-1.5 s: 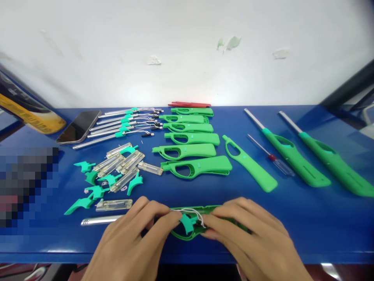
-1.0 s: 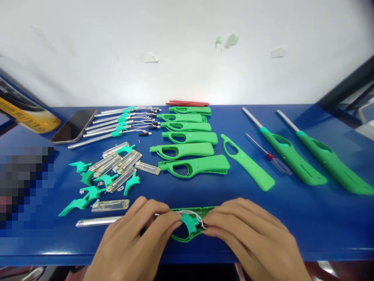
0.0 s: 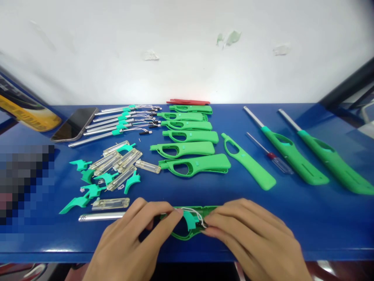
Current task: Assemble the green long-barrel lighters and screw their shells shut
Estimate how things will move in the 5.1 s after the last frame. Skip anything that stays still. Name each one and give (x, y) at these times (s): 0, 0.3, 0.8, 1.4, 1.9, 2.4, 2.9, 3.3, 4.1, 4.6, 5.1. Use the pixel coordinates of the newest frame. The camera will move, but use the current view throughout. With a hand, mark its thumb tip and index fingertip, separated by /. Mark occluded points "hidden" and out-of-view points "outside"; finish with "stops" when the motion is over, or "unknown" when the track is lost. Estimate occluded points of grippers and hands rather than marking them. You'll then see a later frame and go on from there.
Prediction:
left hand: (144, 223)/(178, 211) (146, 220)/(181, 212) (151, 218)/(177, 214) (149, 218)/(176, 212) (148, 221)/(175, 212) (150, 217)/(179, 213) (150, 217)/(178, 212) (179, 220)/(187, 201) (159, 209)/(182, 209) (159, 210)/(181, 210) (177, 231)/(183, 213)

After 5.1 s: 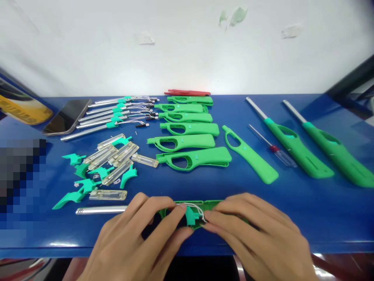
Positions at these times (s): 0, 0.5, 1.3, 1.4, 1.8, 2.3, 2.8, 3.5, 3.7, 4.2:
left hand: (174, 225)/(181, 208) (174, 227)/(184, 210) (174, 226)/(181, 208) (174, 226)/(181, 208) (175, 227)/(182, 209) (180, 222)/(186, 210) (175, 225)/(182, 209) (137, 216)/(153, 211) (136, 219)/(156, 213) (135, 216)/(161, 203)
right hand: (214, 219)/(205, 221) (215, 221)/(206, 224) (207, 244)/(204, 229) (207, 248)/(202, 230) (216, 224)/(201, 231) (213, 219)/(207, 227) (211, 221)/(204, 222) (209, 222)/(202, 206) (208, 221)/(202, 209) (199, 240)/(192, 209)

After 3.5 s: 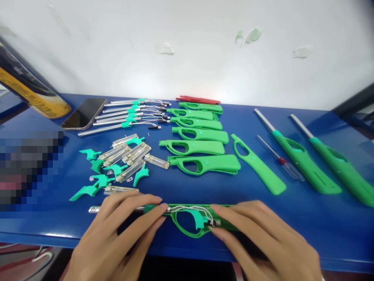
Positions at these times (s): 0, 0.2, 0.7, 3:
open green lighter shell with metal barrel: (196, 219) (195, 220) (195, 219) (200, 228)
clear plastic fuel tank: (157, 162) (157, 162) (157, 162) (188, 192)
left hand: (150, 214)/(166, 210) (148, 217)/(167, 212) (146, 214)/(172, 203) (163, 194)/(189, 190)
right hand: (219, 226)/(213, 210) (218, 225)/(213, 213) (209, 243)/(201, 212) unknown

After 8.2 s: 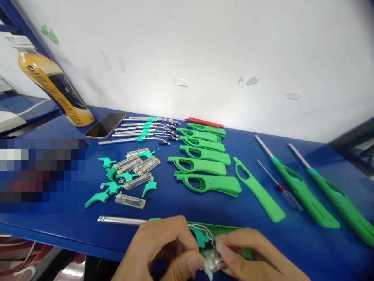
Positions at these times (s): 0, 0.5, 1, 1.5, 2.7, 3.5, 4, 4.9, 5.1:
open green lighter shell with metal barrel: (208, 235) (208, 235) (207, 237) (207, 238) (206, 237) (204, 240) (203, 242) stops
clear plastic fuel tank: hidden hidden (260, 244) (230, 245) (243, 231) (228, 231) (226, 231) stops

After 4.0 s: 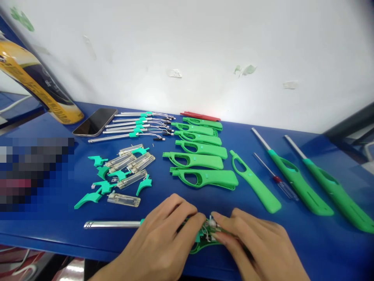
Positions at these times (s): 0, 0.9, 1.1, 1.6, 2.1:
left hand: (188, 227)/(205, 225) (188, 226)/(204, 226) (189, 226)/(204, 224) (187, 231)/(203, 226) (199, 241)/(206, 229)
right hand: (224, 229)/(213, 225) (224, 229)/(213, 225) (222, 228)/(213, 226) (220, 229)/(211, 227) (225, 219)/(217, 215)

